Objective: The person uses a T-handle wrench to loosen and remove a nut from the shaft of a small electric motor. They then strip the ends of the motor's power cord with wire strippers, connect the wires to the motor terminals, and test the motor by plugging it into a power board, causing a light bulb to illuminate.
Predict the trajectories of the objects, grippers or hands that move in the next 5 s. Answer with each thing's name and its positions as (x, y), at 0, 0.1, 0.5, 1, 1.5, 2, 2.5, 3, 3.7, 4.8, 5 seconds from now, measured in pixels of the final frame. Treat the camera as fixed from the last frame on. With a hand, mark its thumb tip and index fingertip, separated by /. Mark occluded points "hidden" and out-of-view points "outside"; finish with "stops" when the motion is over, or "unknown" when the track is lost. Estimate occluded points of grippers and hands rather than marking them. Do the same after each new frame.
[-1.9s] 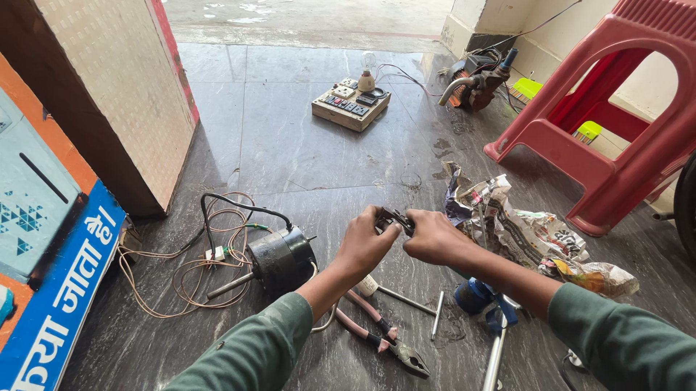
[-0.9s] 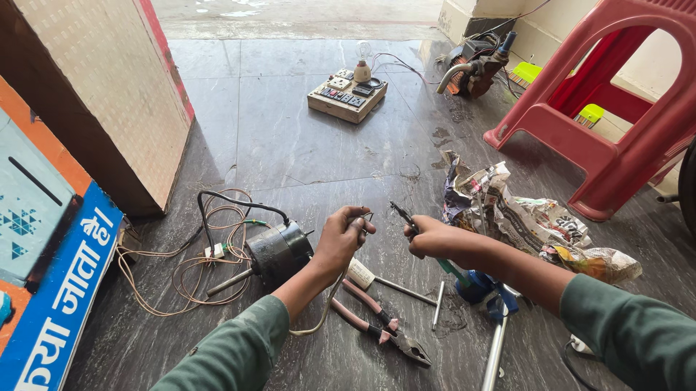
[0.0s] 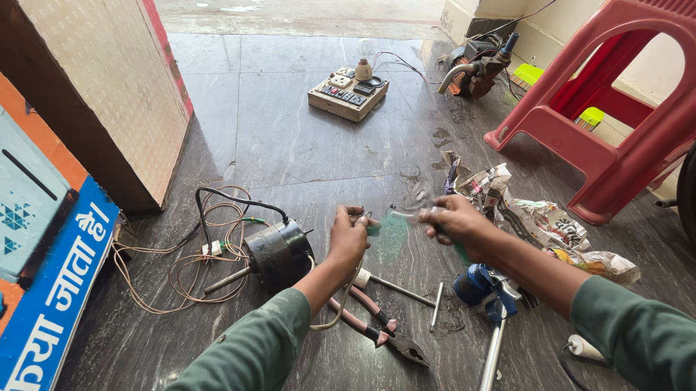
green-handled wire stripper: (419, 217) (409, 210) (411, 190) (410, 188) (398, 219) (392, 220) (394, 222) (398, 222) (419, 205) (431, 196) (449, 161)
off-white motor cord: (344, 299) (345, 297) (341, 296) (338, 298) (343, 300) (338, 302) (336, 303) (333, 304) (346, 297) (362, 286) (324, 287)
left hand: (361, 219)/(358, 210) (356, 220)/(351, 209) (354, 213)/(349, 204) (360, 214)/(360, 208) (375, 210)/(373, 207) (368, 210)/(367, 207) (370, 211)/(373, 206) (371, 218)/(373, 212) (412, 200)/(383, 188) (418, 194)/(388, 206) (433, 214)/(420, 231)
right hand: (422, 213)/(423, 213) (419, 217)/(419, 207) (409, 218)/(402, 184) (405, 213)/(393, 184) (405, 237)/(401, 208) (400, 238)/(398, 211) (402, 239)/(400, 221) (411, 237)/(400, 229) (422, 224)/(420, 220) (428, 203)/(428, 190) (434, 151)/(440, 141)

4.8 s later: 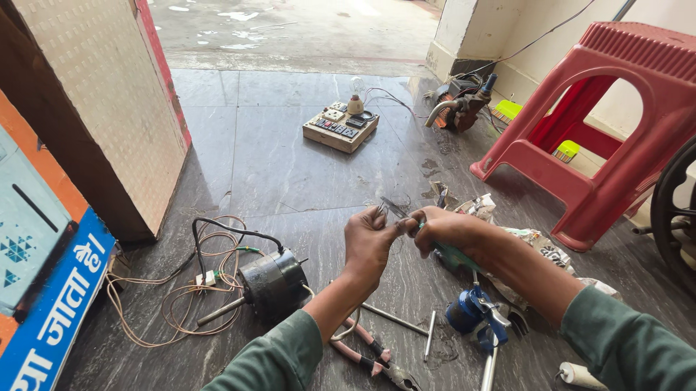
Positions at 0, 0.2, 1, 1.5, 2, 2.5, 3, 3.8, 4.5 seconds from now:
green-handled wire stripper: (422, 227) (437, 194) (444, 315) (387, 331) stops
off-white motor cord: (357, 317) (319, 318) (344, 339) (331, 343) (330, 336) (321, 343) (317, 347) (304, 344) (299, 310)
left hand: (409, 225)/(381, 237) (424, 244)/(412, 261) (400, 235)/(374, 254) (357, 226)/(366, 253) (355, 239)/(352, 233) (373, 247)/(377, 240) (372, 252)/(377, 244) (364, 252)/(365, 246) (372, 253)/(376, 247)
right hand: (419, 233)/(419, 221) (423, 184)/(429, 176) (400, 309)/(411, 261) (380, 260)/(372, 256) (390, 254)/(386, 248) (390, 243)/(383, 237) (389, 245)/(384, 240) (380, 262)/(378, 245) (387, 246)/(387, 256)

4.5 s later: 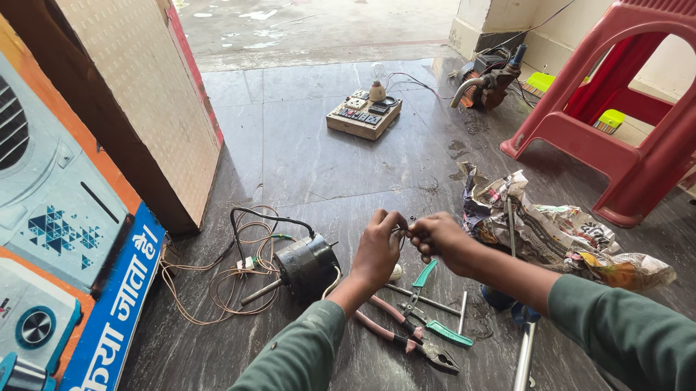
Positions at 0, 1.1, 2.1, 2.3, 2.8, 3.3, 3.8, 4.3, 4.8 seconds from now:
off-white motor cord: (332, 286) (348, 314) (354, 311) (357, 305) (368, 298) stops
left hand: (399, 231)/(403, 225) (399, 219)/(396, 217) (391, 234)/(385, 224) (375, 235)/(368, 226) (348, 243)/(344, 241) (300, 275)/(293, 248) (299, 296)/(292, 249) (301, 295)/(315, 244) (301, 297)/(315, 248)
right hand: (415, 225)/(415, 235) (412, 216)/(411, 222) (424, 246)/(424, 259) (479, 294)/(468, 277) (452, 304)/(447, 284) (435, 285)/(422, 249) (438, 303)/(418, 267) (464, 301)/(450, 267) (422, 286)/(418, 250)

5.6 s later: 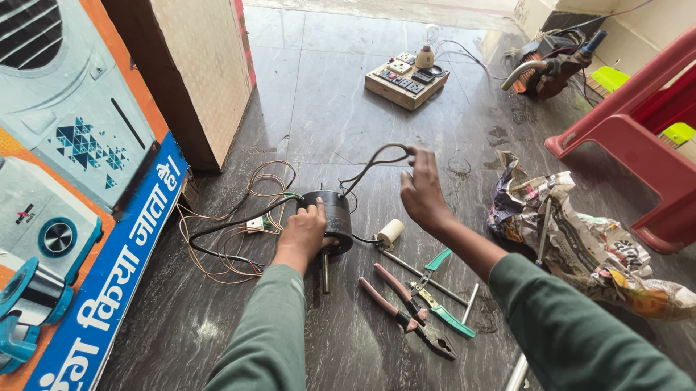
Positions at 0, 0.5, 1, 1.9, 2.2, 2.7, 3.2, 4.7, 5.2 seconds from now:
small black electric motor: (325, 222) (319, 223) (322, 219) (347, 231) (345, 238) (341, 240) (330, 242) (346, 257) (346, 257)
white cylindrical capacitor with black lead: (389, 232) (389, 232) (391, 226) (472, 292) (482, 300) (476, 287) stops
off-white motor cord: (375, 159) (386, 324) stops
thick black motor cable: (223, 226) (223, 226) (223, 226) (223, 226) (223, 226) (223, 226) (302, 195) (414, 210) (413, 207)
left hand: (334, 245)/(317, 199) (306, 245)/(302, 201) (305, 244)/(306, 202) (354, 263)/(334, 204) (328, 266)/(350, 215) (323, 260)/(354, 237) (309, 209)/(320, 201) (401, 154)/(400, 148) (395, 145)/(399, 143)
right hand: (401, 174)/(408, 149) (415, 257)/(418, 218) (394, 248)/(387, 237) (462, 289)/(466, 286) (462, 296)/(469, 285) (422, 243)/(417, 228) (320, 227)/(315, 203) (399, 155)/(390, 159) (392, 135)/(391, 130)

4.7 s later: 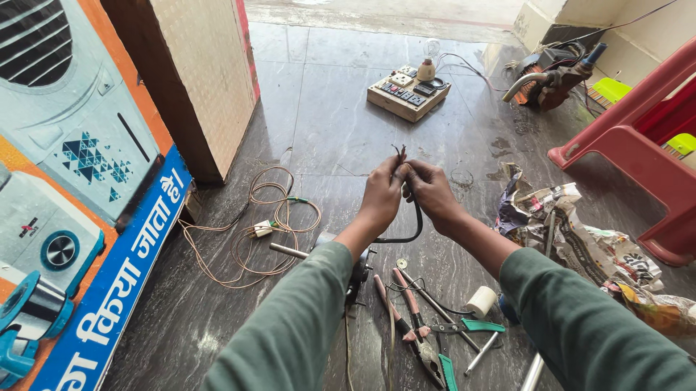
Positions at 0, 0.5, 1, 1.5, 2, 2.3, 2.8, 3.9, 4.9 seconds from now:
thick black motor cable: (418, 223) (419, 224) (416, 222) (413, 225) (417, 229) (416, 224) (417, 232) (421, 237) (425, 240)
left hand: (405, 166)/(403, 161) (398, 158)/(402, 155) (385, 150)/(388, 152) (381, 161)/(384, 161) (393, 178)/(395, 182) (395, 174)/(394, 179) (399, 186)/(399, 189) (400, 184)/(399, 186) (396, 180)/(397, 181)
right hand: (402, 167)/(393, 172) (395, 148)/(395, 143) (398, 142)/(394, 144) (397, 153)/(394, 144) (397, 173)/(395, 172) (411, 170)/(410, 175) (405, 177)/(403, 184) (411, 158)/(405, 168) (399, 190)/(412, 187)

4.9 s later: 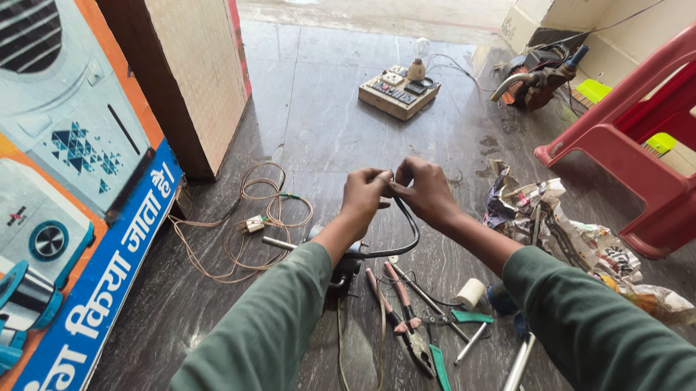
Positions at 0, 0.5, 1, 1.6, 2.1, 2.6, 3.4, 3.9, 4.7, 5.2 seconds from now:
small black electric motor: (338, 258) (338, 258) (332, 266) (339, 239) (347, 208) (343, 196) (339, 185) (339, 177) (353, 150) (355, 142)
white cylindrical capacitor with black lead: (471, 293) (471, 293) (471, 293) (480, 284) (477, 237) (461, 234) (431, 172) (433, 189) (431, 161) (434, 147)
thick black motor cable: (415, 232) (298, 209) stops
left hand: (387, 174)/(389, 175) (342, 165)/(342, 171) (286, 298)/(332, 238) (328, 264)/(343, 218) (333, 229)/(340, 194) (331, 211)/(336, 183) (354, 197)/(361, 169) (350, 186)/(354, 160) (342, 178)/(356, 150) (339, 164)/(353, 140)
right hand: (390, 183)/(402, 180) (417, 289)/(415, 255) (467, 319)/(451, 296) (453, 286)/(450, 280) (432, 255)/(425, 248) (428, 256)/(428, 253) (457, 201)/(466, 204) (439, 216)/(443, 216) (407, 199)/(412, 198) (402, 186)/(404, 184)

